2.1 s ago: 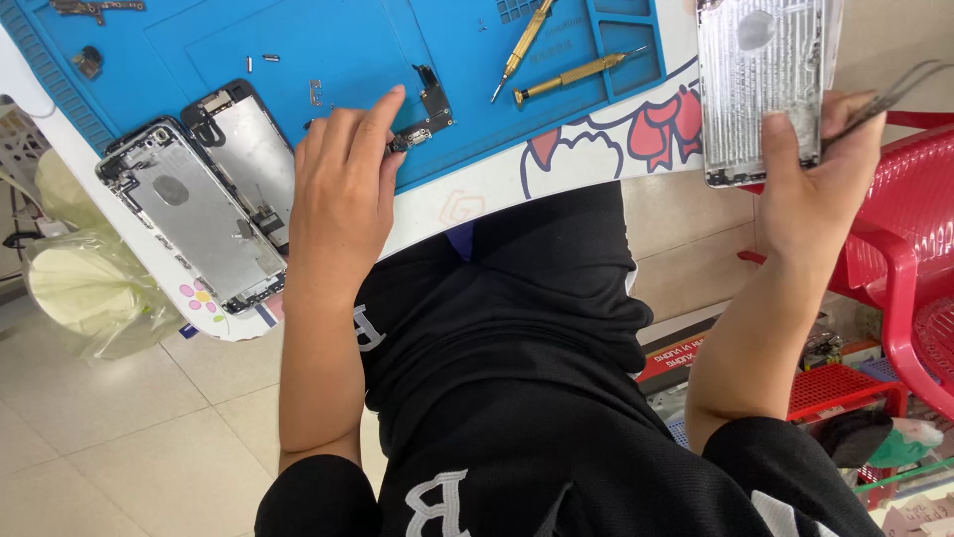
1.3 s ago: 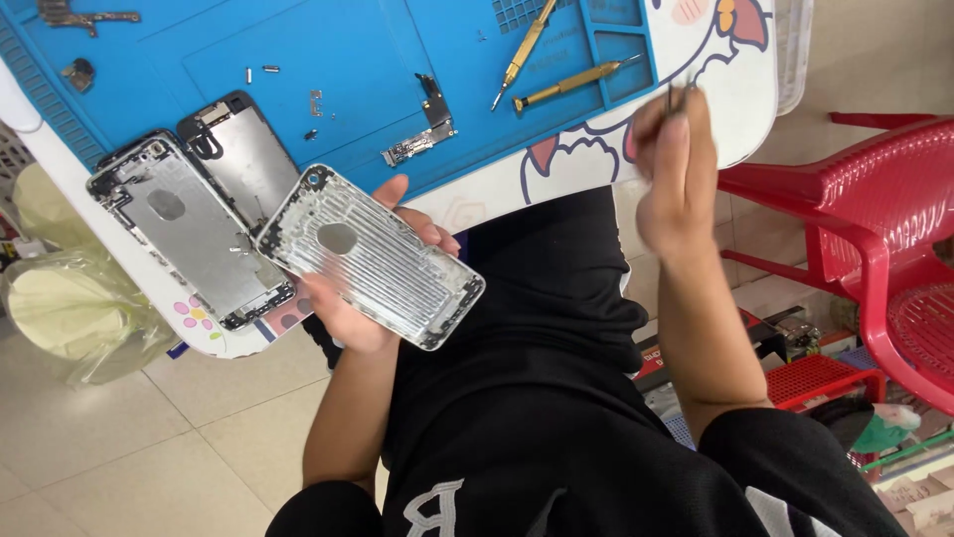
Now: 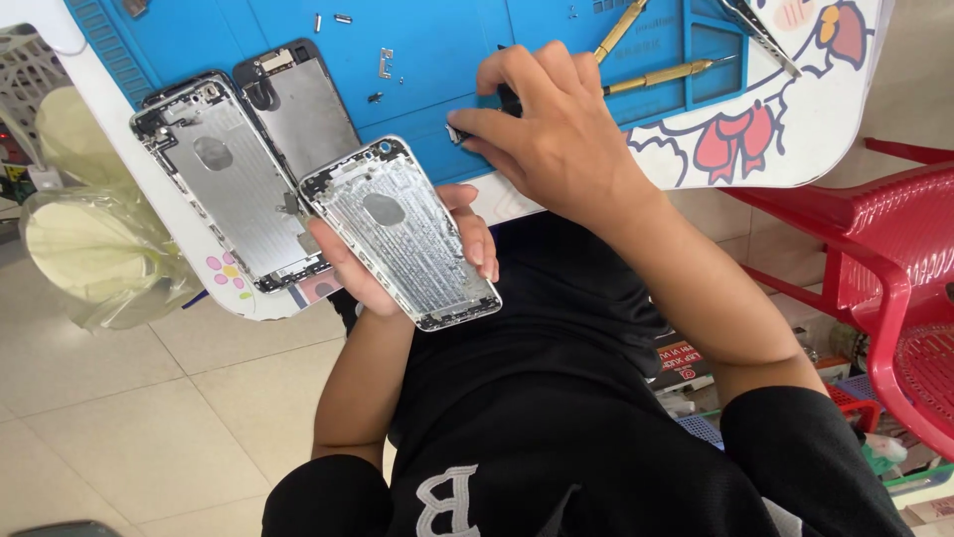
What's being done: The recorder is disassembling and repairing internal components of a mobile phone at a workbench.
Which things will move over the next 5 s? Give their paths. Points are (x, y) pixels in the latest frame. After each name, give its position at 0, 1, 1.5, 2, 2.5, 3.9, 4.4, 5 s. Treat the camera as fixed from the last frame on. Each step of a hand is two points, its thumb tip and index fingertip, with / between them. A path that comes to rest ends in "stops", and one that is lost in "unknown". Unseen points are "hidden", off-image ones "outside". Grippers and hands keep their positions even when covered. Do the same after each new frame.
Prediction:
ribbed silver phone housing: (400, 233) (406, 223) (404, 221) (416, 220) (423, 206) (412, 197) (407, 198) (416, 191)
black charging port flex cable: (492, 119) (479, 142) (476, 128) (510, 185) hidden (451, 295) (448, 284) (456, 276)
left hand: (298, 223)/(452, 183) (307, 213)/(466, 198) (304, 208)/(439, 167) (318, 203)/(483, 179) (333, 201)/(469, 163) (319, 182)/(443, 142) (308, 184)/(455, 140) (319, 181)/(460, 147)
right hand: (478, 145)/(464, 125) (482, 159)/(475, 150) (505, 130)/(500, 126) (509, 177)/(503, 154) (431, 325)/(427, 313) (439, 311)/(409, 306) (452, 304)/(418, 294) (449, 297)/(433, 295)

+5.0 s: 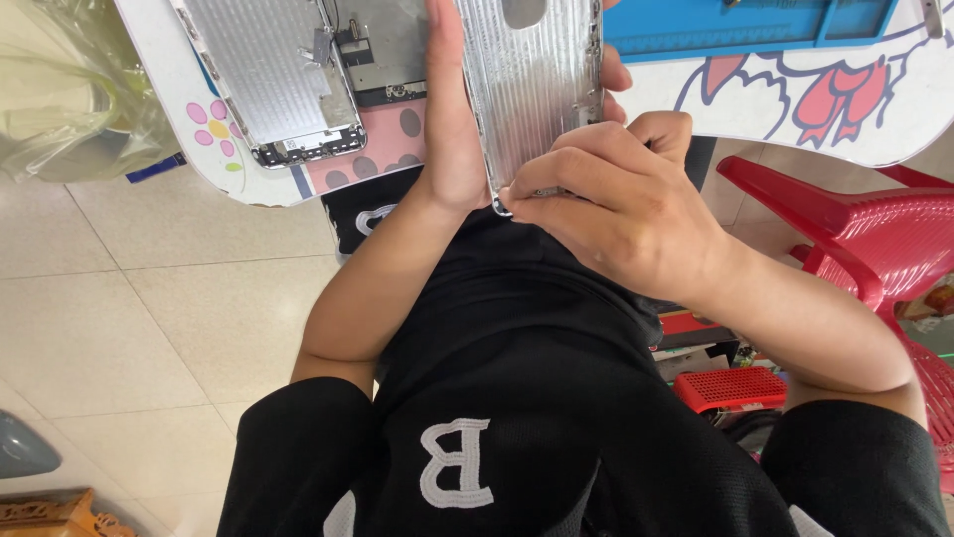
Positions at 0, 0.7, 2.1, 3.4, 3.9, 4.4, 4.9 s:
ribbed silver phone housing: (532, 64) (541, 65) (552, 66) (535, 65) (543, 55) outside outside
black charging port flex cable: (549, 192) (550, 195) hidden (580, 149) (585, 173) (621, 143) (652, 63)
left hand: (413, 8)/(599, 19) (421, 10)/(593, 3) (454, 15)/(603, 38) (424, 15)/(592, 60) outside (581, 13)/outside (591, 92)/outside
right hand: (531, 218)/(520, 210) (515, 235)/(511, 163) (530, 223)/(529, 214) (541, 216)/(522, 195) (588, 202)/(575, 187) (599, 170)/(603, 163) (624, 94)/(637, 75)

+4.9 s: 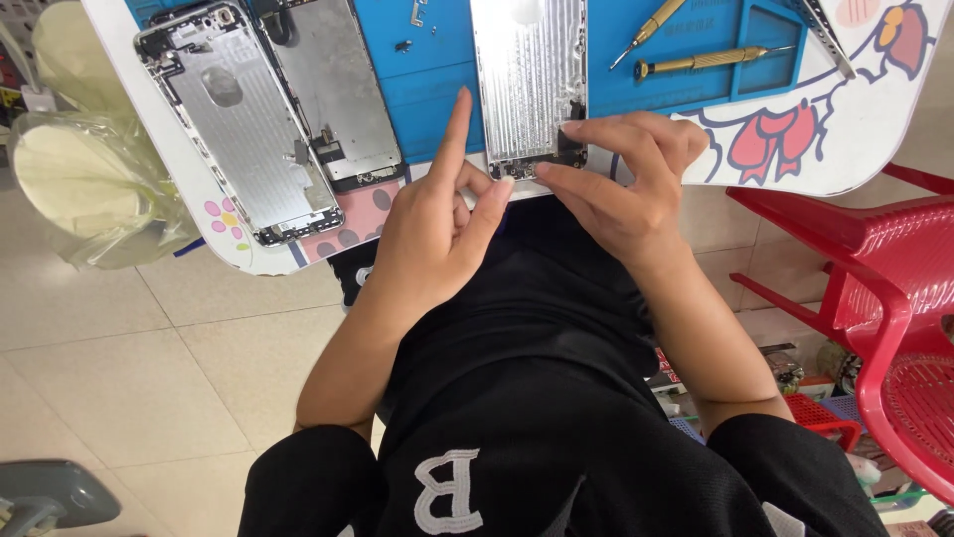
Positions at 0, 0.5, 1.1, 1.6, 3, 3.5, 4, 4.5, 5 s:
ribbed silver phone housing: (531, 52) (540, 19) (540, 19) (540, 19) (540, 19) (537, 41) (540, 20) outside outside
black charging port flex cable: (558, 152) (562, 137) (561, 109) (560, 114) (556, 111) (553, 110) (557, 110) (570, 99) (570, 99)
left hand: (506, 184)/(460, 91) (518, 176)/(522, 161) (528, 153)/(534, 117) (521, 152)/(535, 118) (519, 141)/(523, 119) (521, 140)/(521, 124) (525, 135)/(528, 122) (520, 141)/(519, 120) (527, 176)/(542, 151)
right hand: (543, 175)/(543, 166) (565, 157)/(577, 143) (558, 127)/(566, 115) (576, 136)/(566, 128) (584, 131)/(570, 121) (586, 134)/(569, 124) (593, 139)/(603, 130) (711, 114)/(720, 78) (717, 109)/(709, 82)

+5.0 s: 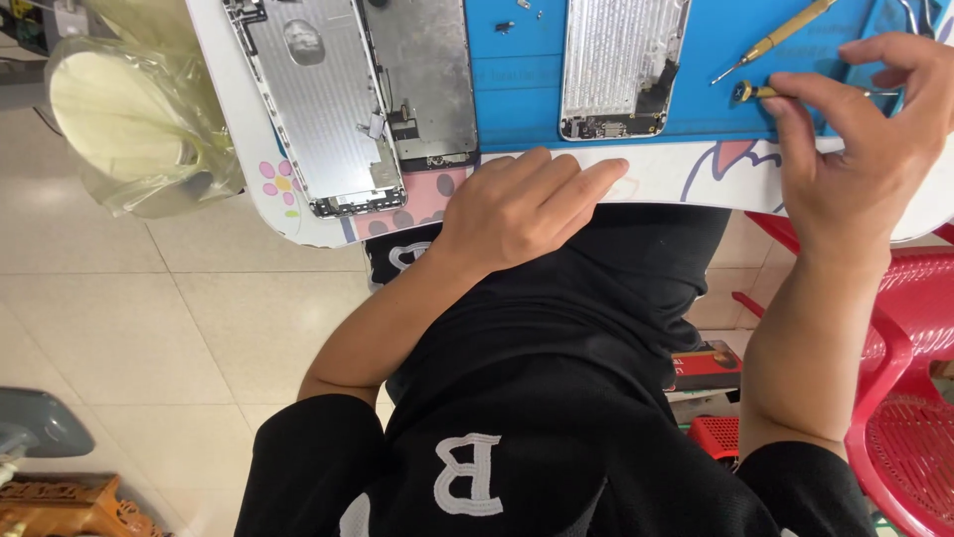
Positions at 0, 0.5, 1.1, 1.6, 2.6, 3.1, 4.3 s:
gold screwdriver with black band: (797, 92) (903, 125) (906, 25) (884, 21) (869, 98) (842, 109) (856, 97)
left hand: (590, 182)/(617, 160) (613, 184)/(631, 158) (613, 175)/(633, 146) (618, 178)/(635, 142) (711, 117)/(700, 59) (719, 99)/(715, 59) (710, 101)/(714, 75)
right hand: (792, 137)/(791, 108) (880, 105)/(908, 102) (932, 41)/(929, 40) (897, 40)/(909, 27) (894, 118)/(895, 98) (854, 127)/(866, 104) (873, 110)/(871, 87)

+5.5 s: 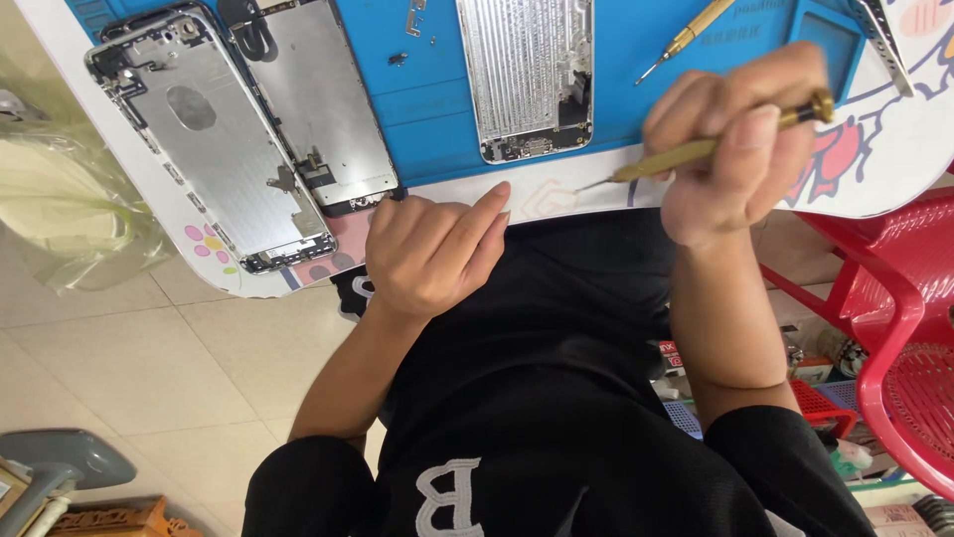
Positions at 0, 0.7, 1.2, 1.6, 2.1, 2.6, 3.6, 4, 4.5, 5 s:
gold screwdriver with black band: (701, 151) (610, 147) (593, 158) (589, 163) (582, 172) (573, 176) hidden hidden hidden hidden
left hand: (499, 209)/(502, 186) (488, 196)/(506, 168) (483, 198)/(506, 170) (484, 199)/(504, 171) (487, 200)/(505, 171) (489, 193)/(499, 162) (483, 205)/(482, 168) (486, 208)/(483, 177) (491, 208)/(483, 186) (485, 213)/(486, 176)
right hand: (768, 115)/(730, 105) (594, 168)/(587, 128) (571, 187)/(567, 143) (565, 191)/(563, 147) (556, 201)/(554, 153) (510, 180)/(533, 155) (548, 169)/(563, 179) (529, 178)/(547, 178) (519, 180)/(539, 179) (525, 186)/(531, 166)

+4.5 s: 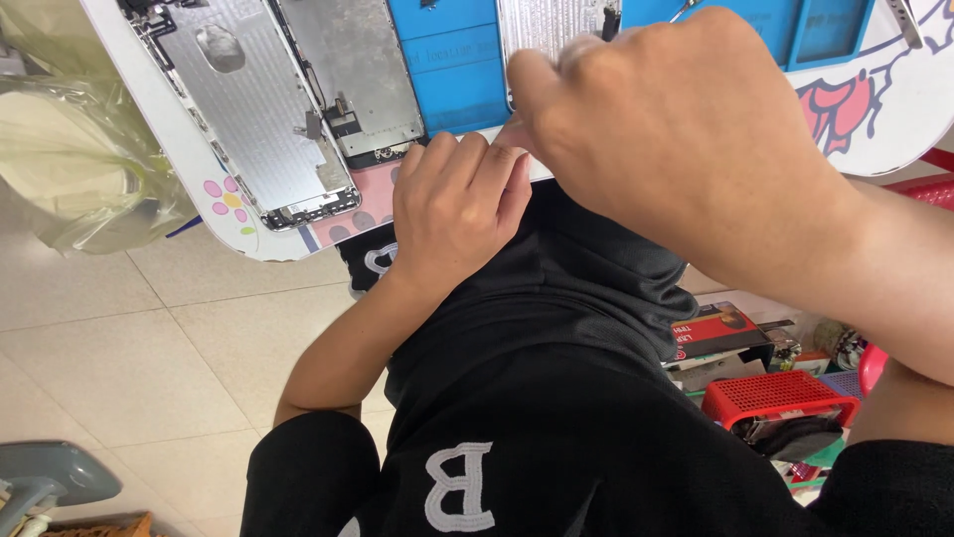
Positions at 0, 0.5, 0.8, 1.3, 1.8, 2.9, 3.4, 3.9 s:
gold screwdriver with black band: hidden hidden hidden outside outside (824, 11) (716, 85) (701, 94)
left hand: (520, 155)/(515, 128) (515, 159)/(521, 113) (510, 157)/(519, 118) (551, 133)/(570, 83) (600, 137)/(638, 100) (582, 109)/(591, 76) (598, 127)/(573, 75) (590, 118)/(575, 81)
right hand: (565, 96)/(589, 90) (566, 111)/(574, 86) (573, 109)/(583, 79) outside outside outside (699, 81)/(696, 72) (674, 92)/(678, 80)

